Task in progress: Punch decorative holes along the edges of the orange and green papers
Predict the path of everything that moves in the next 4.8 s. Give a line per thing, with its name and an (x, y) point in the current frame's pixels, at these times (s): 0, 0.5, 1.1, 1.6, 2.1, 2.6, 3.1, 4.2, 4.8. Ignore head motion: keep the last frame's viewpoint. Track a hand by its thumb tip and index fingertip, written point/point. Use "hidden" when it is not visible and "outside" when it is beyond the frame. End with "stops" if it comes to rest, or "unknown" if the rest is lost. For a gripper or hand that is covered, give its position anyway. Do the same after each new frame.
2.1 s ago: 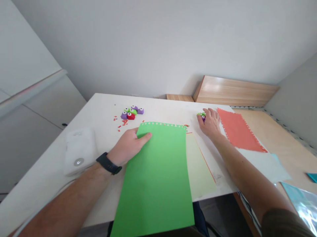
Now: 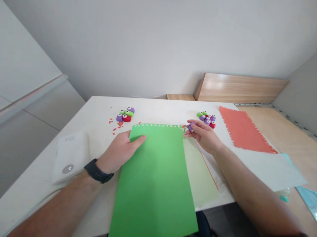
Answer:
purple craft punch: (191, 127) (189, 126) (186, 129) stops
right hand: (191, 126)/(189, 122) (191, 124)/(188, 127) (186, 128)/(184, 128) (188, 126)/(184, 129) (185, 131)/(182, 130) (186, 129)/(182, 132) (184, 133)/(183, 133) stops

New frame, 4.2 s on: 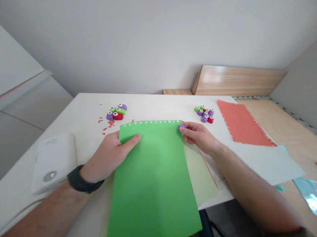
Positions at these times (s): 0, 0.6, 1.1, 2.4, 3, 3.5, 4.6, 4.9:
purple craft punch: (182, 128) (182, 128) (182, 128) (182, 128) (182, 128) (182, 127) (189, 120) (190, 120)
right hand: (181, 129)/(180, 130) (181, 129)/(180, 130) (181, 129)/(180, 129) (180, 130)/(180, 128) (181, 129)/(181, 129) (181, 128)/(180, 129) (187, 124)/(187, 117) (188, 125)/(191, 115)

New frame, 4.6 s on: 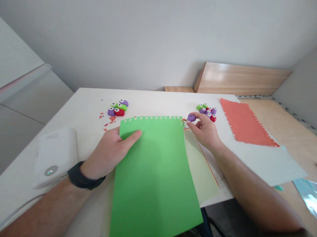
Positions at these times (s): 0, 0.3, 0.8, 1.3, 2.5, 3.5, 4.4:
green paper sheet: (154, 169) (153, 169) (153, 170) (153, 170) (152, 171) (152, 184) (151, 185)
purple craft punch: (191, 118) (192, 118) (193, 119) (207, 118) (210, 122) stops
red craft punch: (119, 113) (119, 113) (119, 113) (119, 113) (119, 113) (119, 113) (128, 101)
left hand: (144, 132)/(142, 131) (143, 132)/(143, 131) (144, 132)/(143, 129) (144, 134)/(144, 128) (145, 134)/(144, 127) (143, 137)/(148, 137) (143, 139)/(147, 138)
right hand: (189, 122)/(190, 115) (190, 123)/(194, 113) (192, 122)/(194, 117) (207, 119)/(210, 119) (216, 121)/(215, 122) (137, 113)/(137, 108) (130, 106)/(129, 98)

